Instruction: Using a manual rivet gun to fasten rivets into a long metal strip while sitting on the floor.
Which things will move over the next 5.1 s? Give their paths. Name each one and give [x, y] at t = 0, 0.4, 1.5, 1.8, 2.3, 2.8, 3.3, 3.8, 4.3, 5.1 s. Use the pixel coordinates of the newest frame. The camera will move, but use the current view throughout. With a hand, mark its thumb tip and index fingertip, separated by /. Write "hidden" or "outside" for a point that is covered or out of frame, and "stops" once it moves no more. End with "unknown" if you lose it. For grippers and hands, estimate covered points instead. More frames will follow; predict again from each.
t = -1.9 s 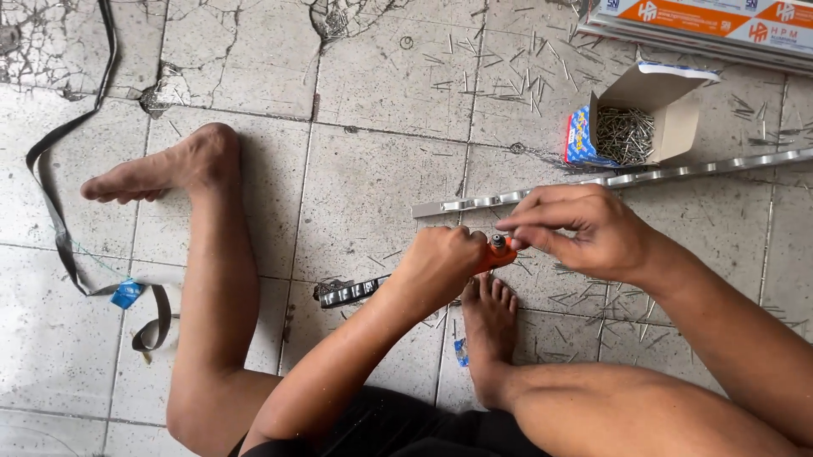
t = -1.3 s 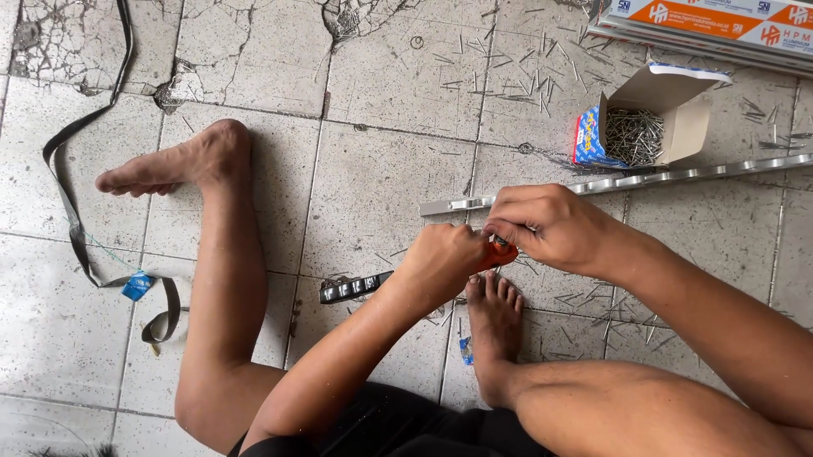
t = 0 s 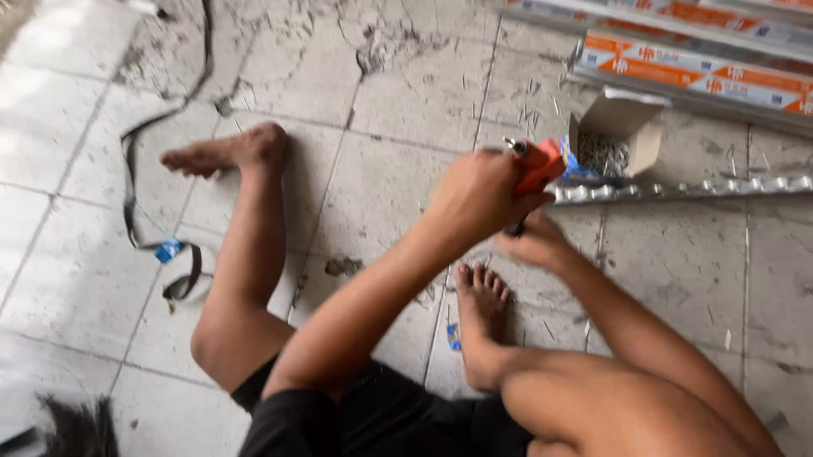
orange and black hand rivet gun: [533, 175] [522, 179] [507, 184] [521, 197] [513, 224] [510, 222] [510, 222] [513, 221] [518, 231] [513, 219]
long scalloped aluminium strip: [661, 192] [661, 192] [611, 171] [612, 176] [633, 167] [624, 170] [618, 174] [606, 175] [599, 157] [599, 157]
small silver blind rivet: [507, 141] [465, 126] hidden hidden hidden hidden hidden hidden hidden hidden
left hand: [543, 201]/[516, 176] [524, 159]/[508, 166] [467, 195]/[463, 180] [471, 194]/[465, 180] [469, 194]/[467, 178] [467, 196]/[469, 184] [466, 196]/[467, 185] [468, 197]/[463, 182] [501, 188]/[520, 202] [487, 187]/[514, 206]
right hand: [497, 241]/[506, 236] [526, 243]/[515, 245] [519, 177]/[552, 213] [526, 188]/[546, 222] [523, 241]/[524, 277] [522, 240]/[525, 275] [521, 242]/[528, 274] [523, 240]/[537, 271] [528, 283]/[545, 286] [513, 277]/[541, 274]

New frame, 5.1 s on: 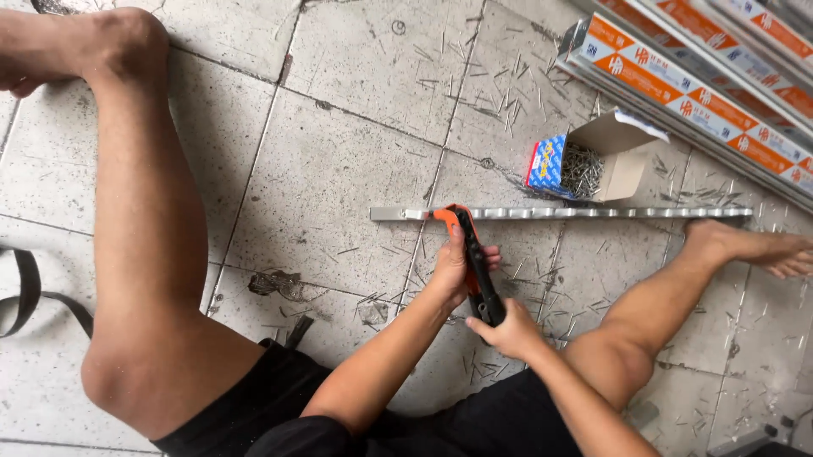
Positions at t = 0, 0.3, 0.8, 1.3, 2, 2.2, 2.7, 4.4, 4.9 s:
orange and black hand rivet gun: [473, 260] [474, 269] [473, 273] [474, 263] [481, 265] [477, 285] [481, 270] [501, 316] [488, 295]
long scalloped aluminium strip: [565, 213] [565, 213] [565, 213] [565, 213] [565, 213] [565, 213] [565, 213] outside outside
left hand: [452, 224]/[475, 246] [456, 231]/[472, 248] [458, 231]/[481, 252] [458, 227]/[479, 251] [463, 230]/[484, 244] [456, 250]/[471, 267] [467, 233]/[493, 264] [546, 303]/[536, 288] [743, 225]/[740, 232]
right hand: [465, 326]/[491, 320] [505, 351]/[524, 351] [475, 351]/[496, 352] [468, 326]/[484, 325] [472, 328]/[483, 324] [515, 361]/[530, 359] [465, 325]/[475, 335] outside outside

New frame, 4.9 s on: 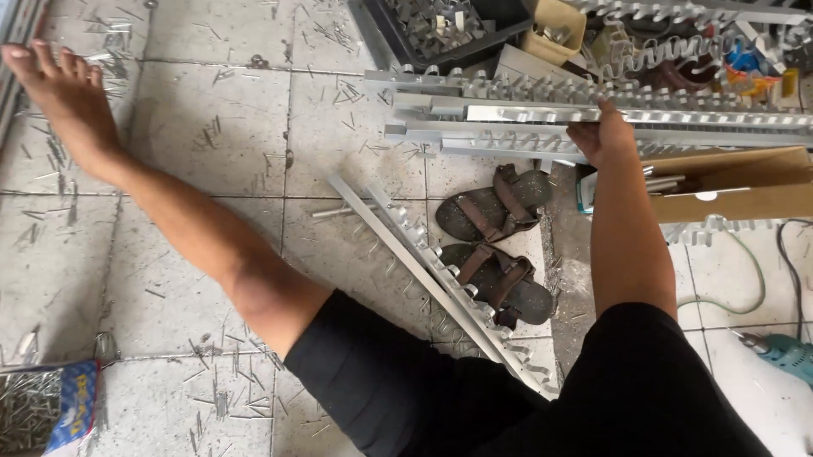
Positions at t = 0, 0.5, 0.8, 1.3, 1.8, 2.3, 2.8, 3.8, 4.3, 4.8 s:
long scalloped aluminium strip: [635, 117] [617, 155] [617, 155] hidden hidden hidden hidden hidden hidden hidden
long scalloped aluminium strip: [464, 292] [470, 282] [447, 268] [201, 240] outside outside outside outside outside outside
right hand: [609, 97]/[606, 117] [461, 296]/[474, 254] [454, 292]/[455, 267] [286, 263]/[258, 203] outside outside outside outside outside outside

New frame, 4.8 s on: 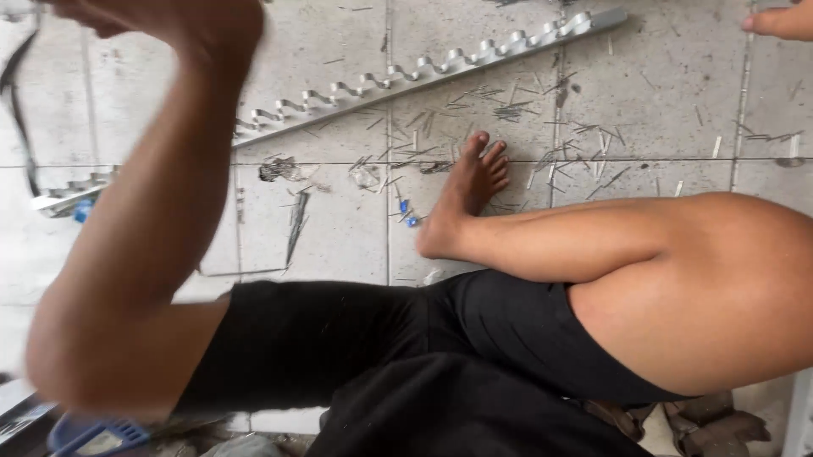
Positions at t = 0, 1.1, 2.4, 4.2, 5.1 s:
orange and black hand rivet gun: hidden [332, 49] [403, 109] [430, 44] [411, 64]
long scalloped aluminium strip: [349, 99] [253, 135] [284, 140] stops
left hand: [256, 43]/outside [415, 72]/[394, 48] [421, 110]/[417, 85] [447, 25]/[438, 10] [423, 50]/[437, 43]
right hand: [454, 41]/[471, 29] [474, 90]/[483, 70] [474, 65]/[471, 46] [560, 38]/[550, 52] outside

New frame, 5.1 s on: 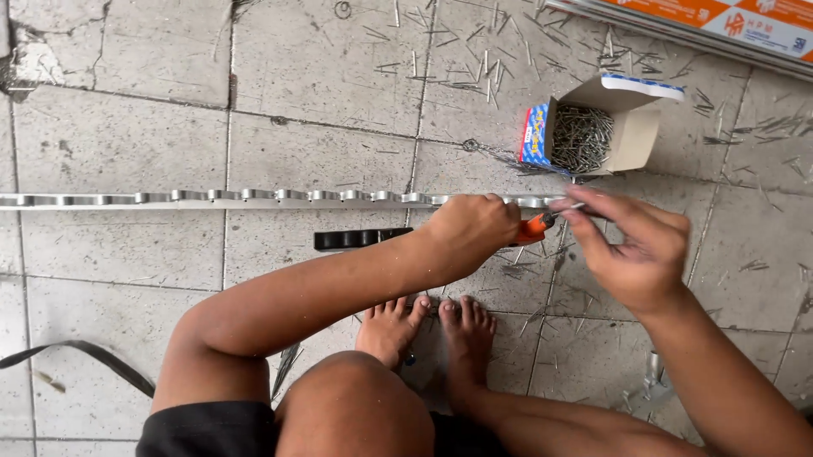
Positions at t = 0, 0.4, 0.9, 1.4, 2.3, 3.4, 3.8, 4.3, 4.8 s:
orange and black hand rivet gun: [464, 234] [457, 236] [538, 177] [449, 136] [524, 56] [503, 246] [510, 241] [509, 243] [496, 268]
long scalloped aluminium strip: [286, 198] [286, 198] [286, 198] [286, 198] [322, 204] [277, 213] [278, 210] [317, 209] [317, 209]
small silver blind rivet: [568, 208] [557, 208] [489, 133] [363, 78] [469, 5] hidden hidden hidden hidden
left hand: [478, 225]/[492, 222] [472, 229]/[481, 228] [555, 208]/[518, 176] [482, 168]/[496, 133] [420, 206]/[427, 191] [407, 217]/[430, 200] [410, 221]/[432, 200] [488, 270]/[485, 250] [457, 223]/[503, 254]
right hand: [568, 216]/[577, 188] [558, 217]/[560, 186] [483, 260]/[483, 225] [468, 248]/[478, 224] [579, 26]/[578, 16] [530, 272]/[528, 295] [544, 263]/[555, 267] [518, 277]/[533, 286] [514, 330]/[531, 301]

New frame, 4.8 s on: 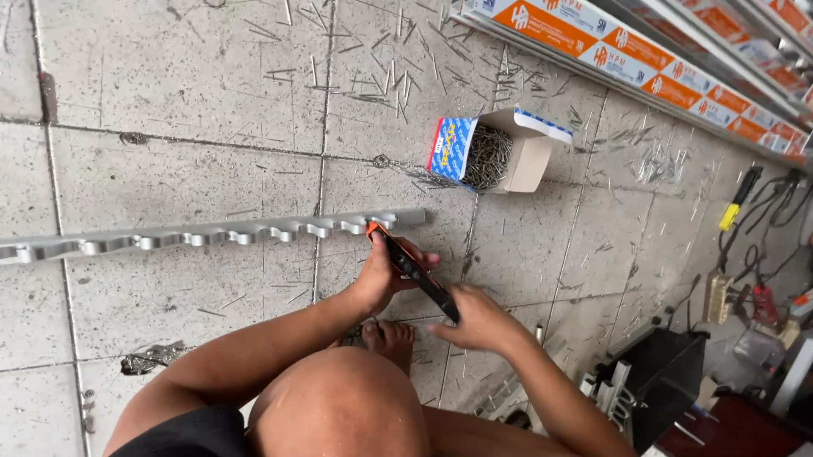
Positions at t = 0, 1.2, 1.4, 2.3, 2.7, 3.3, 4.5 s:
orange and black hand rivet gun: [413, 269] [414, 268] [406, 262] [424, 269] [416, 254] [449, 256] [394, 281]
left hand: [373, 228]/[419, 254] [372, 225]/[416, 251] [371, 224]/[414, 252] [387, 225]/[420, 246] [387, 212]/[422, 240] [442, 202]/[448, 221] [395, 299]/[384, 277]
right hand: [433, 327]/[444, 295] [443, 325]/[451, 295] [430, 305]/[443, 307] [467, 334]/[461, 296] [430, 289]/[447, 293] [464, 325]/[472, 321] [468, 270]/[465, 260]

